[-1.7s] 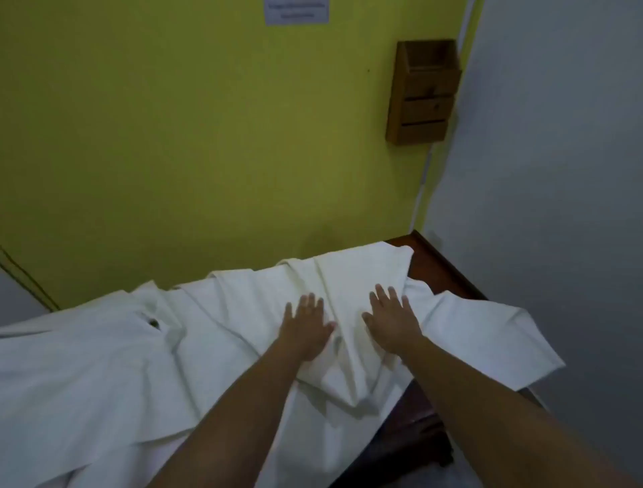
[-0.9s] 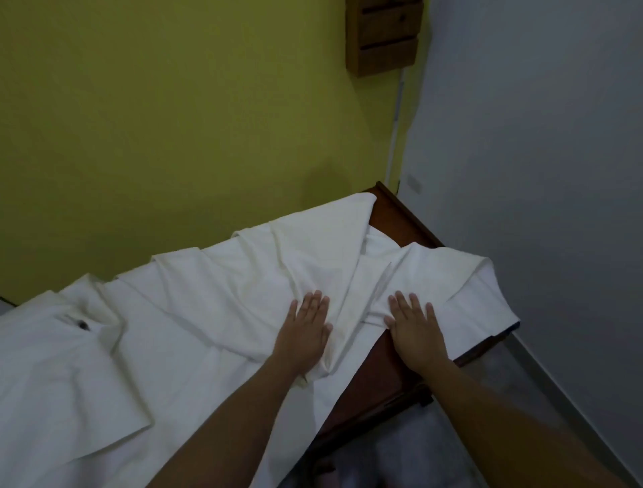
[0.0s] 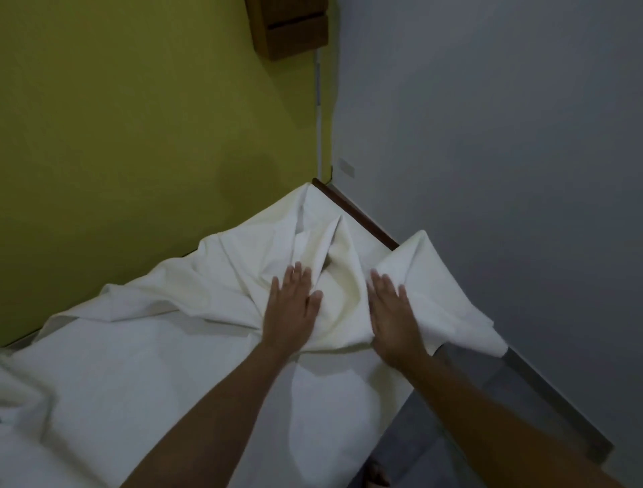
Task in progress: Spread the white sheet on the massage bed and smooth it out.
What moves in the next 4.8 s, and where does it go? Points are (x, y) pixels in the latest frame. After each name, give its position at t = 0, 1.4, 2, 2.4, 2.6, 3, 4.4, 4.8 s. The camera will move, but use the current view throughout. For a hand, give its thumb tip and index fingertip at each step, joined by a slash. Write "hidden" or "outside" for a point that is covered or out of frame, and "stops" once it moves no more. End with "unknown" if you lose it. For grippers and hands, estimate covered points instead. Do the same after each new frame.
white sheet: (206, 347) (212, 358) (225, 366) (223, 359) (222, 354) (220, 347) (255, 336) (245, 336)
left hand: (316, 292)/(304, 268) (320, 309)/(302, 287) (359, 310)/(342, 279) (344, 299)/(318, 273) (338, 311)/(312, 282) (341, 309)/(314, 283) (370, 275)/(355, 250) (367, 289)/(353, 269)
right hand: (354, 314)/(365, 280) (461, 322)/(485, 303) (432, 310)/(454, 289) (499, 329)/(503, 298) (521, 337)/(531, 323) (461, 298)/(470, 287) (443, 255)/(442, 262) (435, 254)/(446, 244)

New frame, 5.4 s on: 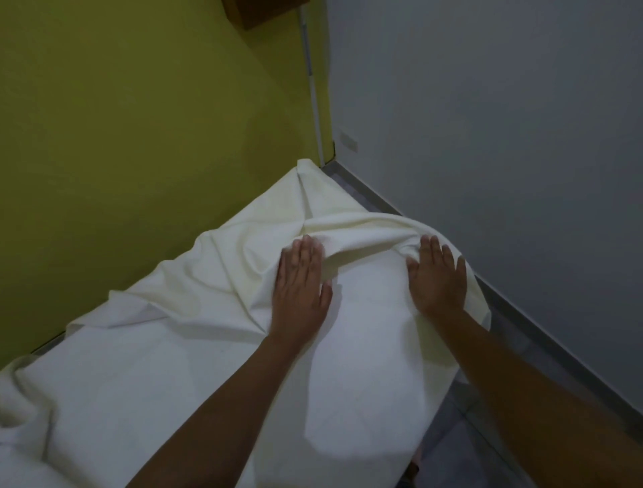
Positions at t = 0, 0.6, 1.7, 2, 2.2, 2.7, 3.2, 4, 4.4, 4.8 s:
white sheet: (201, 352) (296, 340) (293, 339) (295, 335) (296, 338) (302, 353) (283, 350) (207, 361) (182, 416) (226, 368)
left hand: (324, 278)/(312, 244) (319, 195)/(294, 191) (311, 174)/(311, 168) (352, 153)/(361, 135) (343, 174)/(330, 157) (331, 182)/(300, 167) (326, 182)/(305, 171) (319, 310)/(305, 288) (290, 376)/(262, 350) outside/(253, 480)
right hand: (412, 259)/(428, 240) (406, 253)/(421, 238) (403, 256)/(418, 237) (406, 265)/(426, 239) (416, 268)/(438, 252) (419, 269)/(434, 261) (437, 286)/(448, 277) (430, 305)/(453, 285) (378, 342)/(383, 304) (363, 403)/(353, 344)

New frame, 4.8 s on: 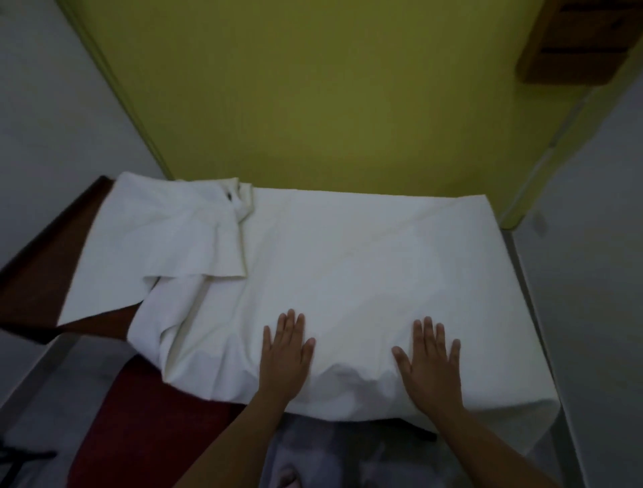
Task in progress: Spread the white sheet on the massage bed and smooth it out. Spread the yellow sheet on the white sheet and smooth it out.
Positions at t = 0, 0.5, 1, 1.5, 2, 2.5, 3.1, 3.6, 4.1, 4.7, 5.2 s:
white sheet: (316, 282) (313, 289) (307, 286) (267, 295) stops
left hand: (308, 335)/(298, 329) (277, 360)/(263, 333) (261, 396)/(253, 371) (324, 446)/(320, 403) outside/(457, 453) outside/(580, 454) (617, 382)/(600, 354) (587, 293)/(563, 274) (537, 201)/(515, 193) (481, 150)/(460, 150) (408, 142)/(390, 147)
right hand: (400, 346)/(419, 322) (340, 364)/(361, 327) (320, 380)/(341, 346) (375, 457)/(392, 425) outside outside outside outside (578, 196)/(573, 190) (499, 141)/(489, 137) (421, 131)/(409, 129)

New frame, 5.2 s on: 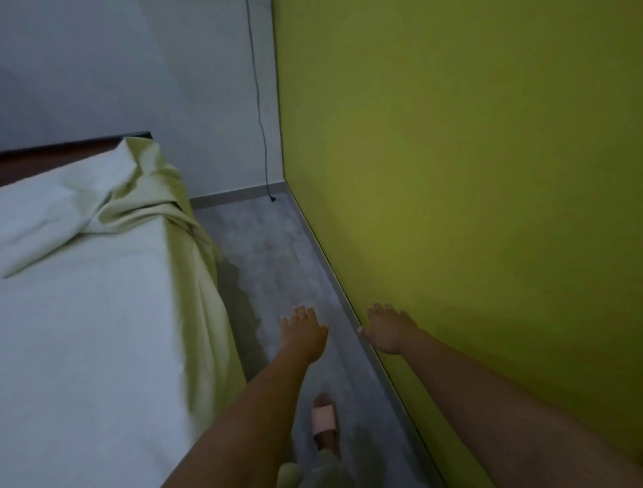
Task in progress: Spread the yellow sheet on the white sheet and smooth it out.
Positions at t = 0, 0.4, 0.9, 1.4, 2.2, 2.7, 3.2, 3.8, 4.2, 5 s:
white sheet: (100, 312) (100, 312) (100, 312) (76, 308) (57, 292) (58, 271) (54, 266) (30, 228) (44, 230) (24, 217)
left hand: (325, 321)/(308, 303) (290, 231)/(276, 222) (225, 178)/(208, 174) (143, 167)/(118, 164) (80, 167)/(55, 175) (39, 155)/(12, 161) (30, 171)/(10, 182) (8, 107)/outside (38, 137)/(10, 135) outside
right hand: (359, 326)/(370, 307) (322, 225)/(328, 216) (271, 170)/(273, 167) (185, 151)/(179, 142) (127, 149)/(118, 143) (106, 137)/(91, 134) (97, 128)/(85, 121) (118, 133)/(116, 137) (107, 135)/(104, 138) (102, 135)/(102, 140)

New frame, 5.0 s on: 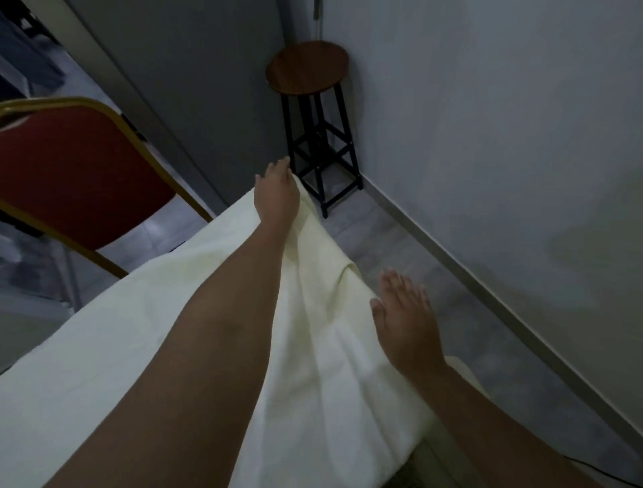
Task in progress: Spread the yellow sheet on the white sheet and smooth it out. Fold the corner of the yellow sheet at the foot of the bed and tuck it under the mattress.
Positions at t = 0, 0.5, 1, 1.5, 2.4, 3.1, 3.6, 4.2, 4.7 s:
white sheet: (151, 352) (142, 353) (156, 399) (123, 468) (131, 462) (159, 444) (141, 464) (141, 464) (169, 456)
left hand: (280, 173)/(282, 158) (301, 207)/(288, 191) (296, 295)/(280, 272) (357, 365)/(335, 330) (350, 399)/(326, 367) (364, 318)/(330, 307) (361, 290)/(326, 293) (285, 271)/(255, 286) (274, 293)/(250, 321)
right hand: (376, 298)/(384, 281) (361, 300)/(381, 273) (371, 342)/(377, 306) (426, 358)/(454, 319) (413, 393)/(416, 340) (428, 364)/(402, 325) (448, 278)/(432, 268) (319, 207)/(301, 203) (250, 195)/(249, 200)

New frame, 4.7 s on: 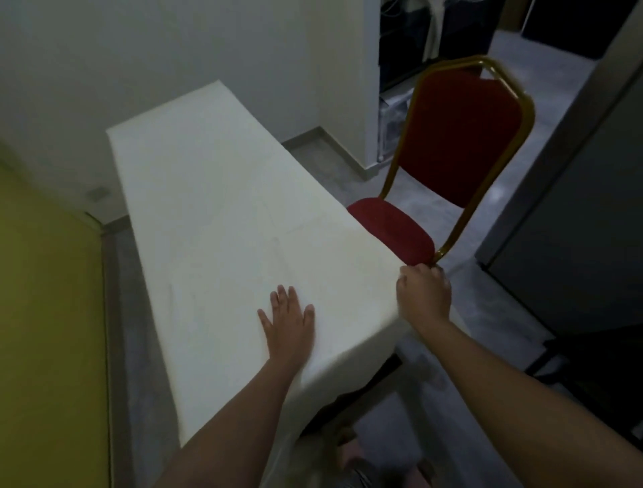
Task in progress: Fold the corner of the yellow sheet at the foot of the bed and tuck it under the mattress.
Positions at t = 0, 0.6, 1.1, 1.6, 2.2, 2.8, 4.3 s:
white sheet: (241, 247) (227, 242) (223, 245) (228, 246) (238, 248) (244, 247) (233, 240)
left hand: (305, 306)/(286, 286) (364, 246)/(341, 231) (367, 241)/(345, 228) (372, 241)/(354, 227) (379, 253)/(361, 236) (357, 296)/(337, 277) (421, 279)/(404, 259)
right hand: (405, 277)/(405, 277) (384, 253)/(385, 239) (387, 254)/(383, 273) (400, 243)/(395, 257) (411, 252)/(413, 256) (419, 261)/(411, 266) (435, 298)/(435, 298)

